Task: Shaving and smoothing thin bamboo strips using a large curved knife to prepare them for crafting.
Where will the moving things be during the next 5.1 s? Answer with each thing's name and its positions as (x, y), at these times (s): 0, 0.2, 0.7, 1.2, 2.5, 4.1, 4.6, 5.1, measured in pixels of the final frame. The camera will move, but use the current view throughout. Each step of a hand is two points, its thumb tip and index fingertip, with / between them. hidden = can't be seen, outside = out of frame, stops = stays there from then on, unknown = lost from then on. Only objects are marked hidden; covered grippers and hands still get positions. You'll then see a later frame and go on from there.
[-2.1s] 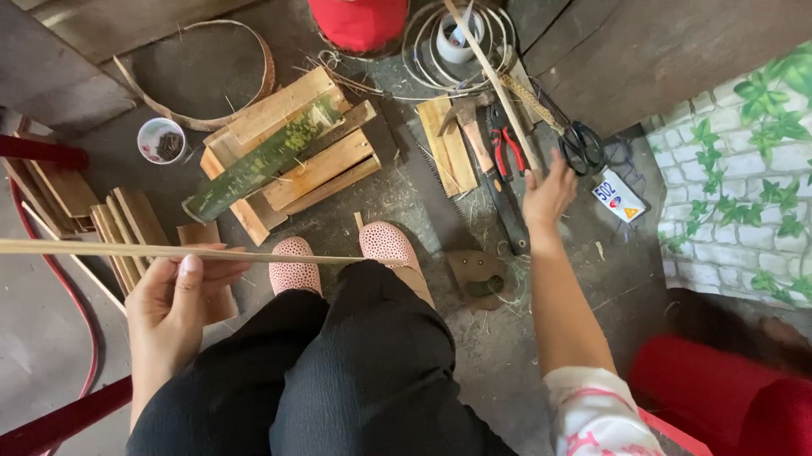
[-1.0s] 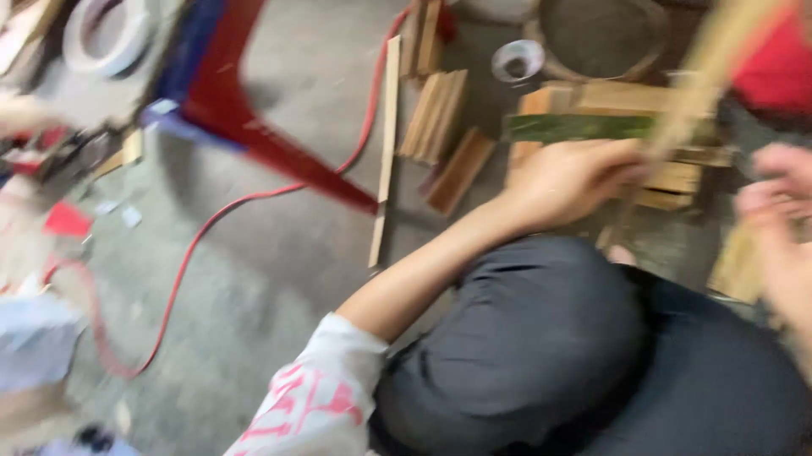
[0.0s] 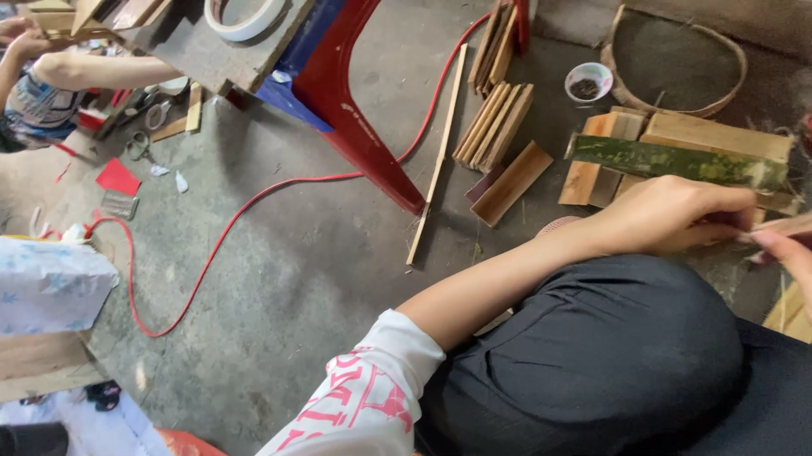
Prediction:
long flat bamboo strip: (768, 231) (789, 215) outside outside outside outside outside outside
left hand: (728, 240)/(743, 225) (729, 232)/(738, 219) (743, 238)/(749, 221) (762, 239)/(764, 219) (713, 207)/(719, 190) unknown
right hand: (769, 234)/(759, 233) (780, 230)/(789, 226) (778, 237)/(782, 217) (799, 235)/outside (792, 231)/outside outside outside outside

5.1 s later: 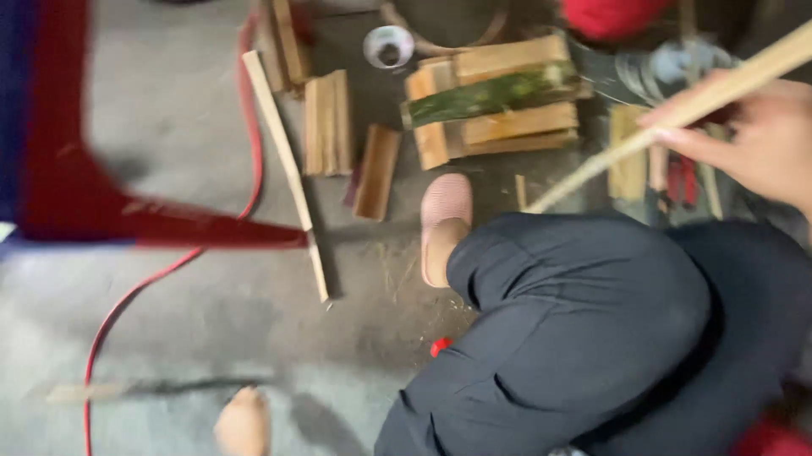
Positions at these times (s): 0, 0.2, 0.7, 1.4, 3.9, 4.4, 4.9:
long flat bamboo strip: (660, 129) (635, 116) (632, 117) (657, 95) (643, 244) (617, 312) (614, 329)
large curved knife: hidden (236, 359) (270, 327) (269, 358) hidden hidden (592, 373)
right hand: (668, 140)/(656, 125) (660, 113)/(652, 83) (634, 122)/(629, 104) (646, 116)/(637, 97) (637, 246)/(630, 238) (600, 310)/(600, 298) (597, 330)/(589, 325)

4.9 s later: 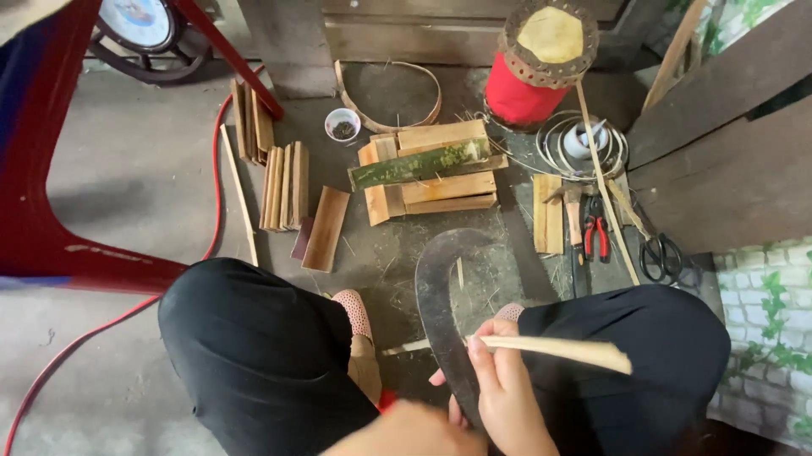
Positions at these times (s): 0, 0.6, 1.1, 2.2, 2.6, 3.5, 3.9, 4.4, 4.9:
long flat bamboo strip: (495, 342) (492, 276) (350, 204) (357, 233) (398, 250) (416, 251) (415, 257) (306, 212) (299, 215)
large curved knife: (459, 374) (445, 408) (396, 393) (468, 304) (445, 320) (449, 314) (453, 313) (497, 307) (475, 318)
left hand: (455, 448)/(446, 452) (485, 303)/(476, 300) (341, 202)/(343, 189) (371, 248)/(371, 231) (401, 269)/(406, 242) (415, 266)/(413, 237) (414, 266)/(414, 254) (295, 211)/(289, 185) (196, 227)/(203, 211)
right hand: (480, 343)/(476, 340) (437, 362)/(472, 318) (379, 400)/(401, 339) (474, 321)/(430, 265) (455, 308)/(413, 248) (460, 323)/(431, 256) (458, 320)/(433, 258) (509, 278)/(474, 225) (482, 263)/(425, 247)

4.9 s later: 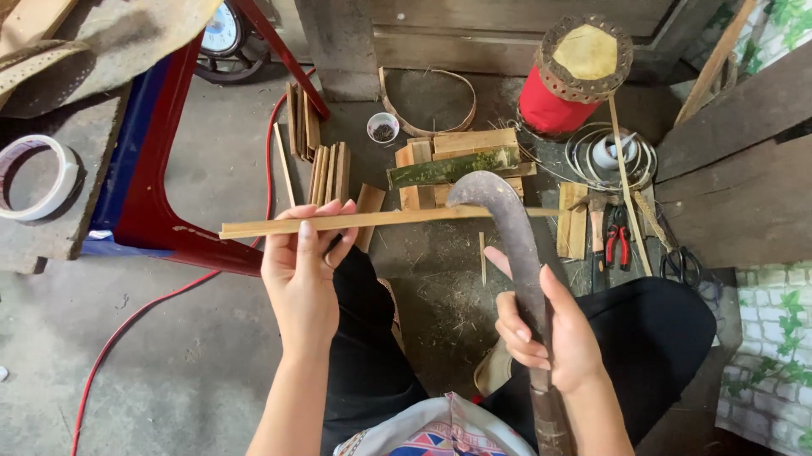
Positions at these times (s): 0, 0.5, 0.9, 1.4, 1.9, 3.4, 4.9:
long flat bamboo strip: (387, 218) (503, 250) (508, 245) (539, 261) (539, 265) (541, 245) (472, 260)
large curved knife: (535, 317) (550, 313) (550, 312) (542, 317) (538, 318) (519, 322) (515, 321)
left hand: (305, 224)/(310, 211) (325, 239)/(338, 225) (368, 292)/(373, 285) (412, 266)/(419, 240) (406, 271)/(412, 257) (415, 294)/(413, 290) (352, 277)/(351, 281)
right hand: (546, 268)/(488, 251) (566, 262)/(507, 232) (571, 259)/(511, 231) (560, 277)/(501, 245) (555, 279)/(496, 247) (520, 283)/(483, 247) (515, 271)/(477, 243)

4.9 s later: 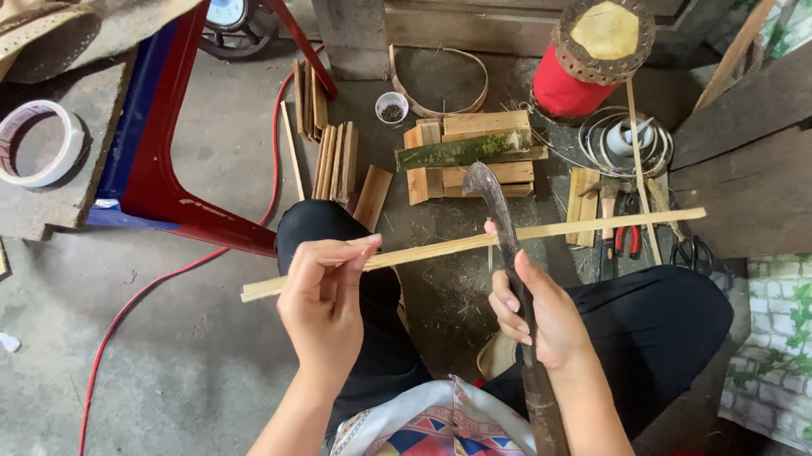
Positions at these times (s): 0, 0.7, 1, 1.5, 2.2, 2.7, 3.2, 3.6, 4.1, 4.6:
long flat bamboo strip: (482, 241) (443, 249) (541, 218) (558, 218) (519, 227) (443, 242) (425, 226) (430, 225) (432, 239) (427, 256)
large curved knife: (523, 304) (500, 312) (537, 303) (564, 295) (561, 292) (515, 313) (522, 298) (509, 295) (477, 308) (470, 316)
thin bamboo sliver: hidden (106, 346) (69, 382) (287, 368) stops
left hand: (360, 254)/(359, 257) (135, 335)/(134, 329) (18, 405)/(9, 390) (268, 361)/(249, 316) (406, 331)/(392, 304) (401, 248)/(412, 236) (419, 238)/(422, 228) (416, 236)/(424, 214) (422, 252)/(432, 234) (424, 268)/(434, 248)
right hand: (525, 253)/(487, 225) (498, 251)/(462, 232) (547, 234)/(508, 213) (579, 232)/(540, 205) (582, 233)/(536, 206) (514, 250)/(474, 252) (524, 265)/(500, 219) (506, 264)/(488, 216) (462, 258)/(451, 219) (457, 273)/(454, 228)

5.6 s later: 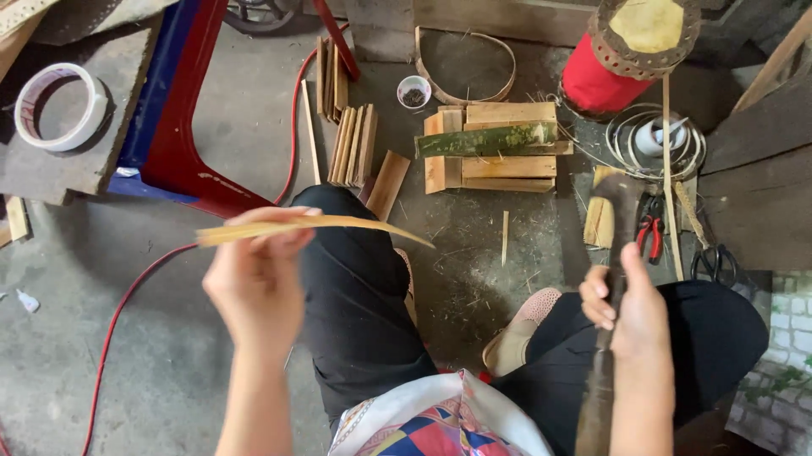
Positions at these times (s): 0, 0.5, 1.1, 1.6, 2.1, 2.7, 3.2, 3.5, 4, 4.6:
long flat bamboo strip: (324, 222) (416, 252) (448, 243) (418, 238) (407, 234) (399, 249) (396, 247) (430, 251) (455, 248) (450, 249)
large curved knife: (612, 310) (535, 306) (536, 305) (529, 312) (514, 314) (495, 317) (504, 319) (505, 310) (478, 333) (481, 328)
left hand: (286, 225)/(288, 218) (404, 232)/(387, 249) (451, 248)/(449, 236) (425, 249)/(431, 223) (351, 231)/(383, 217) (362, 223)/(352, 242) (346, 225)/(362, 280) (396, 229)/(420, 283) (427, 241)/(453, 274) (415, 230)/(436, 279)
right hand: (636, 244)/(608, 293) (538, 271)/(505, 229) (542, 280)/(502, 234) (528, 273)/(494, 240) (508, 279)/(478, 244) (491, 288)/(461, 255) (500, 282)/(469, 251) (501, 304)/(481, 249) (469, 343)/(478, 261) (467, 325)/(480, 251)

